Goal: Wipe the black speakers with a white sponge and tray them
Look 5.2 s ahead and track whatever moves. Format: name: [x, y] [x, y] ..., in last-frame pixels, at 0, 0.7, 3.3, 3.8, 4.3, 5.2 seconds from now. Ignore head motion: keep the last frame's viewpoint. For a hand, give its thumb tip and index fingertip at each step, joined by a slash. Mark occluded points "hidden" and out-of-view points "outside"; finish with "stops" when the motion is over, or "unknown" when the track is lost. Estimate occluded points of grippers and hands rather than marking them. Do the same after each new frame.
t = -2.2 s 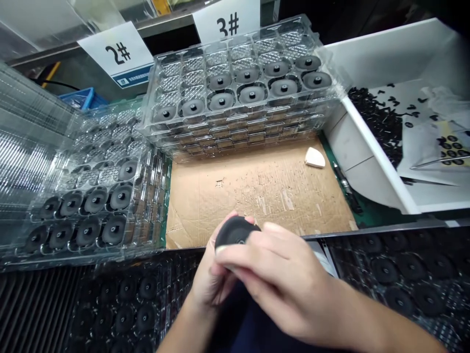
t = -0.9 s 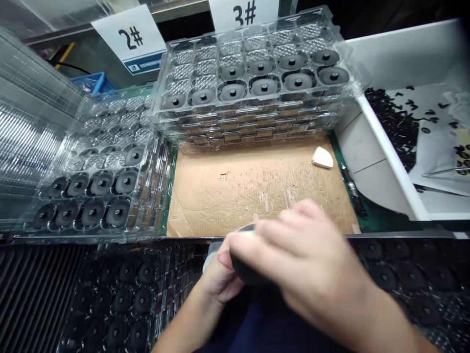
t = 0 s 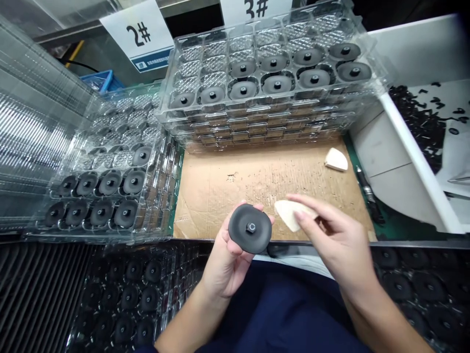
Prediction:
black oval speaker: [250, 228] [257, 252] [265, 261] [262, 261] [258, 261] [254, 244]
white wedge sponge: [292, 214] [283, 269] [294, 277] [257, 290] [291, 207] [290, 206]
left hand: [241, 245]/[245, 206] [242, 271]/[255, 220] [256, 296]/[258, 226] unknown
right hand: [287, 219]/[278, 205] [286, 265]/[263, 261] [297, 276]/[274, 270] [282, 309]/[242, 295] [302, 209]/[299, 191] [290, 214]/[290, 200]

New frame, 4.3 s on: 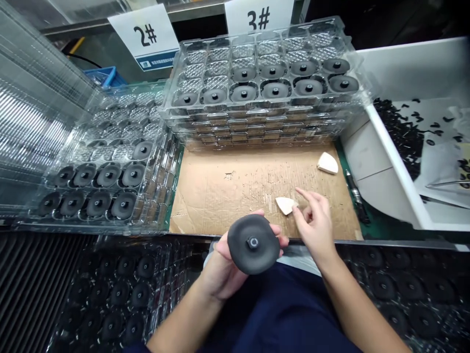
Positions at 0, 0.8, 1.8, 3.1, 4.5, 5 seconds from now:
black oval speaker: [253, 244] [250, 231] [253, 237] hidden [238, 231] hidden
white wedge sponge: [286, 205] [284, 205] [242, 250] hidden [243, 255] [256, 213]
left hand: [225, 245]/[262, 218] [223, 229]/[256, 209] [259, 246]/[254, 209] unknown
right hand: [295, 207]/[294, 190] [284, 212]/[284, 199] [267, 262]/[239, 252] [265, 239]/[242, 237] [245, 249]/[224, 238] [279, 232]/[254, 226]

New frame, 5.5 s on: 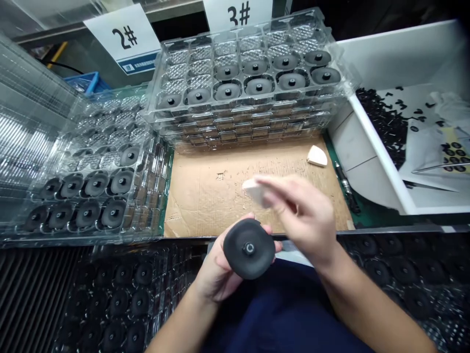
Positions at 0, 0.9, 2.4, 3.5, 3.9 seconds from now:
black oval speaker: hidden [245, 227] [278, 240] [284, 247] [278, 256]
white wedge sponge: [257, 191] [270, 191] stops
right hand: [265, 202]/[248, 190] [280, 218]/[272, 211] [296, 260]/[291, 250] [299, 266]/[294, 258] [291, 266]/[288, 262]

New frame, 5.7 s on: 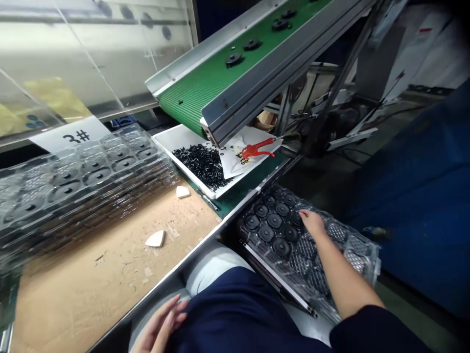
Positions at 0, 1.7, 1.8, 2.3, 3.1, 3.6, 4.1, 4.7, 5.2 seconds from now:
white wedge sponge: [156, 239] [156, 239] [156, 239] [156, 239] [156, 239] [156, 239] [156, 239] [155, 244] [108, 256]
black oval speaker: [234, 61] [231, 73] [242, 72] outside [165, 290] [170, 302] [161, 298] [116, 298] [126, 284]
right hand: [298, 210]/[300, 209] [181, 64]/[188, 62] [193, 42]/[200, 43] [152, 15]/outside [96, 349]/[114, 301] outside/[119, 315] [104, 301]/[120, 297] [152, 244]/[151, 241] [100, 268]/[95, 267]

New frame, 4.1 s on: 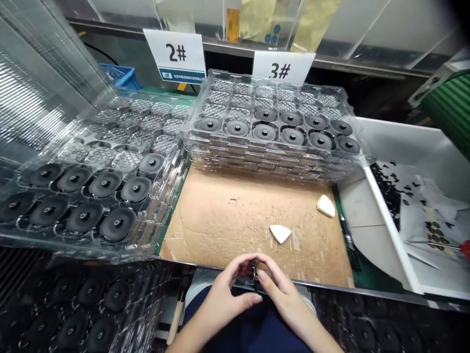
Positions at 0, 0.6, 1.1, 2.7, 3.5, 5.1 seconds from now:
white wedge sponge: [280, 233] [279, 229] [278, 234] [281, 239] [287, 239] [292, 245]
black oval speaker: [254, 275] [236, 238] [251, 237] [281, 274] [251, 250] [306, 328]
left hand: [263, 300]/[256, 258] [226, 241]/[230, 225] [247, 243]/[249, 224] [278, 284]/[284, 253] [243, 259]/[249, 233] [300, 313]/[316, 297]
right hand: [259, 271]/[248, 256] [280, 229]/[275, 220] [273, 240]/[265, 230] [301, 250]/[284, 244] [283, 249]/[279, 229] [309, 256]/[288, 247]

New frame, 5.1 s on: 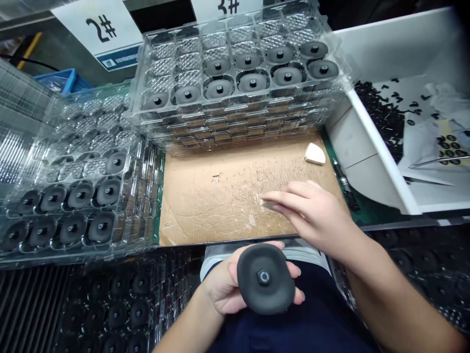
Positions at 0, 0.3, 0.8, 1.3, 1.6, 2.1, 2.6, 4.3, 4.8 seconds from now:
white wedge sponge: [270, 204] [268, 233] [236, 228] [247, 220] [259, 234] [223, 231] [245, 217] [228, 250] [271, 241]
black oval speaker: [265, 278] [257, 264] [243, 252] [230, 242] [222, 242] [235, 255] hidden [240, 236] [251, 246]
left hand: [256, 267]/[282, 247] [254, 263]/[272, 239] unknown
right hand: [277, 210]/[259, 207] [279, 235]/[266, 228] [255, 242]/[229, 237] [259, 224]/[241, 217] [266, 227]/[257, 222] [232, 247]/[214, 235] [268, 217]/[245, 219] [245, 271]/[219, 254] [278, 247]/[258, 237]

